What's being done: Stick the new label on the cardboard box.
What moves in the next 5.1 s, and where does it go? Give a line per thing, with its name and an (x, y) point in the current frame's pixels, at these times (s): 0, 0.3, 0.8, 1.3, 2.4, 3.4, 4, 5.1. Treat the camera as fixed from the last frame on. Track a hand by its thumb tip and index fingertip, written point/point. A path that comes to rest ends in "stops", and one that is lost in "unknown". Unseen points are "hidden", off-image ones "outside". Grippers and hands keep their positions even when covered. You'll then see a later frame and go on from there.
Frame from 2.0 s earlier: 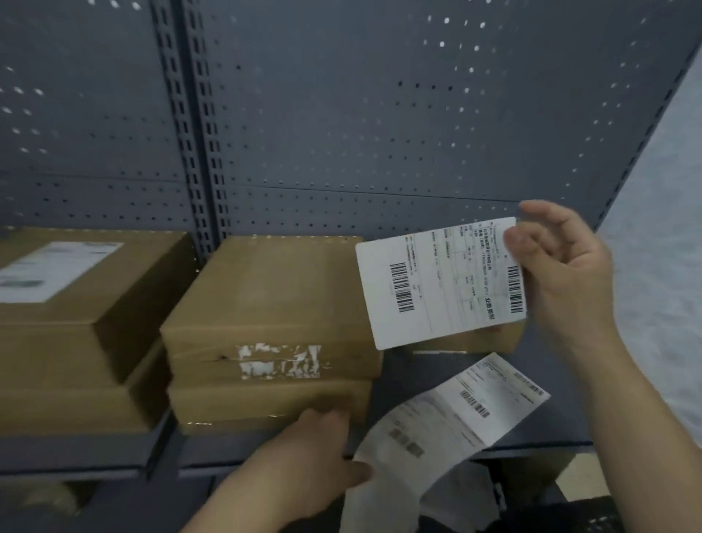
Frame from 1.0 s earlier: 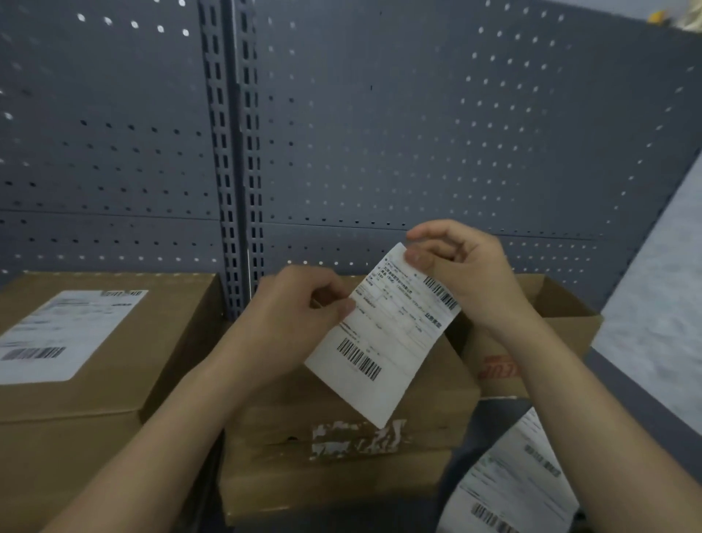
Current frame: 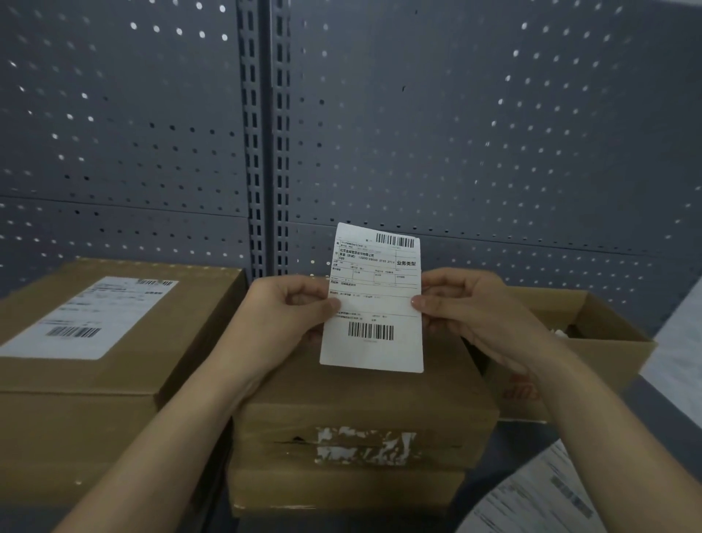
new white shipping label: (374, 298) (373, 300) (367, 304) (366, 304) (362, 319) (364, 326) (362, 328) (358, 330)
left hand: (336, 304)/(344, 299) (335, 317)/(339, 307) (338, 330)/(341, 306) (345, 350)/(339, 310) (340, 350)/(326, 285) (354, 324)/(357, 303) (364, 326)/(355, 286) (343, 309)/(342, 303)
right hand: (415, 305)/(407, 288) (416, 307)/(408, 290) (401, 317)/(397, 292) (396, 322)/(395, 291) (385, 326)/(401, 250) (373, 336)/(362, 329) (369, 314)/(363, 288) (358, 320)/(350, 291)

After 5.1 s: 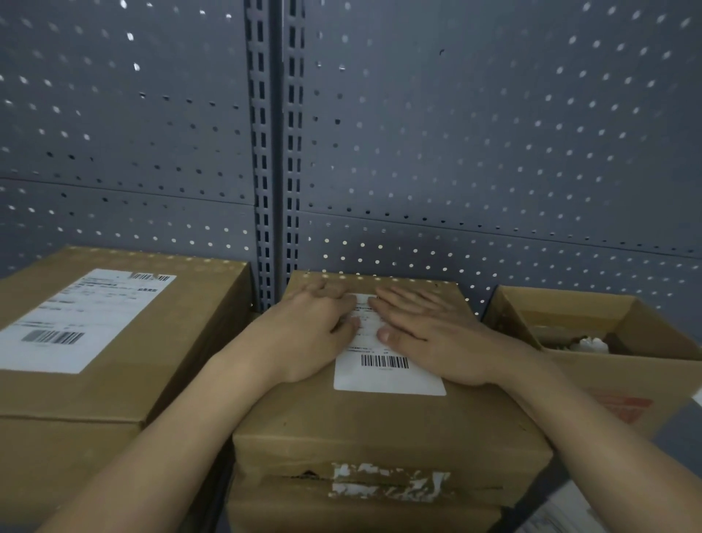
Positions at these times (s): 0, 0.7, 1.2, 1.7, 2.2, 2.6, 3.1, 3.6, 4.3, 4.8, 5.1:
new white shipping label: (375, 344) (375, 344) (375, 344) (375, 344) (375, 344) (375, 344) (392, 347) (433, 405) outside outside outside
flat cardboard box with label residue: (386, 390) (386, 390) (386, 390) (386, 390) (386, 390) (390, 387) (394, 388) (422, 452) hidden hidden outside
left hand: (361, 315)/(359, 305) (370, 350)/(368, 294) (377, 368)/(372, 303) (368, 363)/(360, 300) (360, 355)/(360, 302) (319, 334)/(279, 282) (314, 344)/(311, 336) (323, 363)/(309, 325) outside outside outside
right hand: (378, 328)/(368, 292) (380, 351)/(370, 309) (387, 363)/(384, 314) (405, 357)/(407, 312) (408, 352)/(400, 312) (455, 335)/(471, 293) (466, 339)/(454, 343) (548, 418)/(530, 402) outside unknown

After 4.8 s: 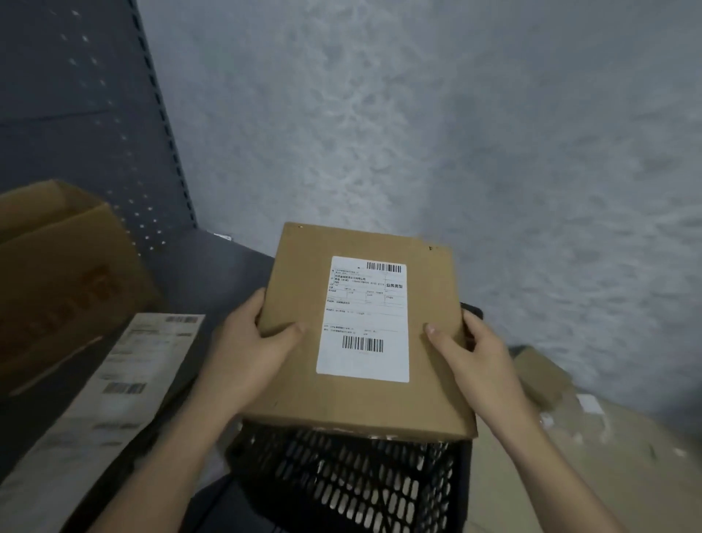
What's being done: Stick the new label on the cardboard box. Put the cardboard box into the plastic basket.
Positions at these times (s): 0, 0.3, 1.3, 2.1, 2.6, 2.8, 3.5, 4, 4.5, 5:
new white shipping label: (365, 319) (401, 340) (370, 418) (373, 404) hidden hidden hidden hidden hidden hidden
flat cardboard box with label residue: (362, 332) (399, 346) (369, 417) (356, 403) (356, 403) hidden hidden hidden hidden hidden
left hand: (301, 321)/(301, 299) (363, 329)/(359, 311) (354, 413)/(334, 398) (332, 342)/(329, 342) outside outside outside outside outside outside
right hand: (427, 324)/(430, 313) (447, 357)/(458, 360) (404, 432)/(424, 426) (371, 339)/(372, 332) (109, 420)/(109, 368) outside outside outside outside outside

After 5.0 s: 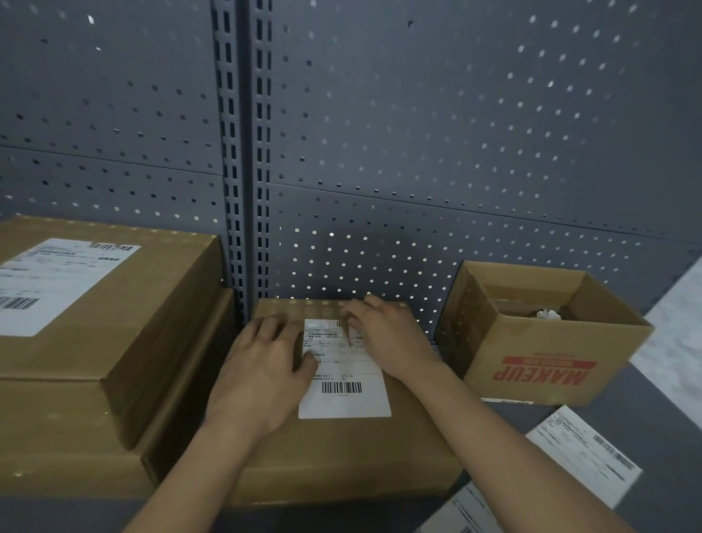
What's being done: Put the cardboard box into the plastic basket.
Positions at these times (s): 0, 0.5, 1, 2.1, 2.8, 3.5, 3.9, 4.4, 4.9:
right hand: (357, 318)/(346, 316) (350, 315)/(348, 315) (372, 320)/(359, 319) (368, 320)/(363, 323) (388, 304)/(375, 303) (421, 298)/(411, 282) (399, 328)/(386, 329) (359, 317)/(354, 323) (352, 317)/(345, 323)

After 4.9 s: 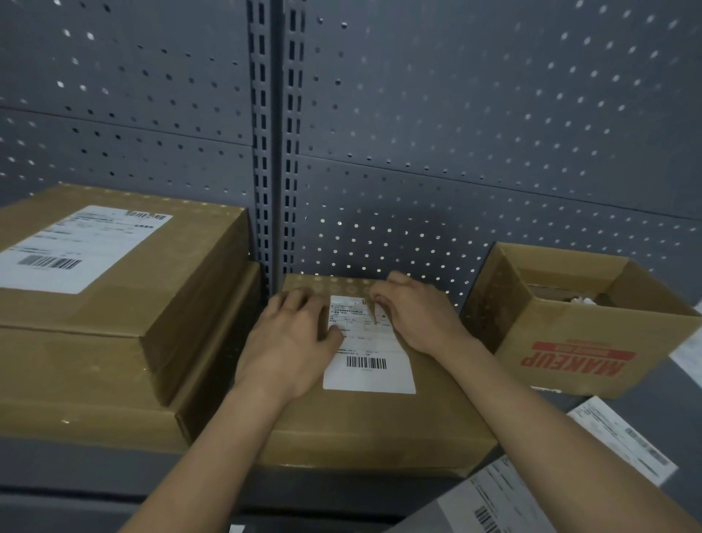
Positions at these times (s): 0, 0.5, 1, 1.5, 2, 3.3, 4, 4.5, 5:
right hand: (377, 295)/(370, 301) (379, 297)/(371, 299) (381, 298)/(372, 302) (381, 299)/(371, 302) (378, 299)/(369, 301) (376, 303)/(374, 303) (384, 298)/(381, 306) (388, 294)/(375, 293) (388, 324)/(387, 330)

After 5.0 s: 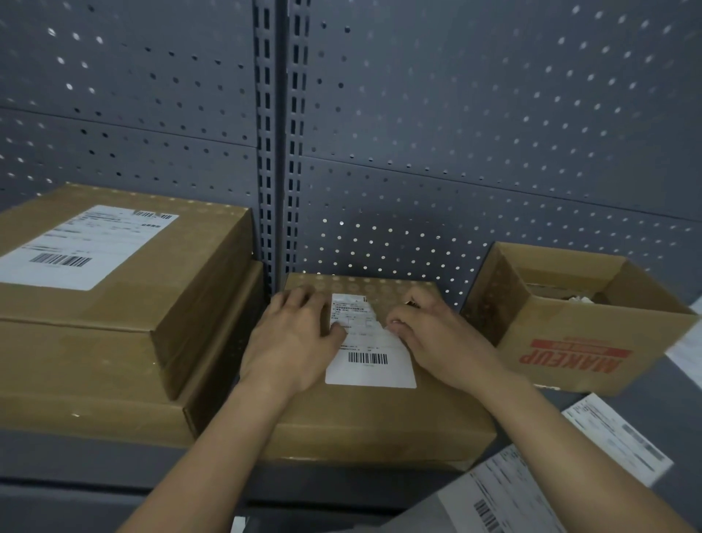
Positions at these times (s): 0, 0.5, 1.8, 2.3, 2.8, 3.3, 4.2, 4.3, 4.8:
torn scrap of old label: hidden hidden (405, 365) (418, 376) (420, 342) (422, 376) (408, 361) (407, 361) (413, 359)
right hand: (389, 322)/(388, 328) (400, 329)/(397, 342) (396, 346)/(399, 351) (412, 342)/(417, 367) (419, 350)/(397, 335) (405, 385)/(396, 383) (420, 393)/(408, 385) (415, 388)/(406, 380) (405, 387)/(391, 378)

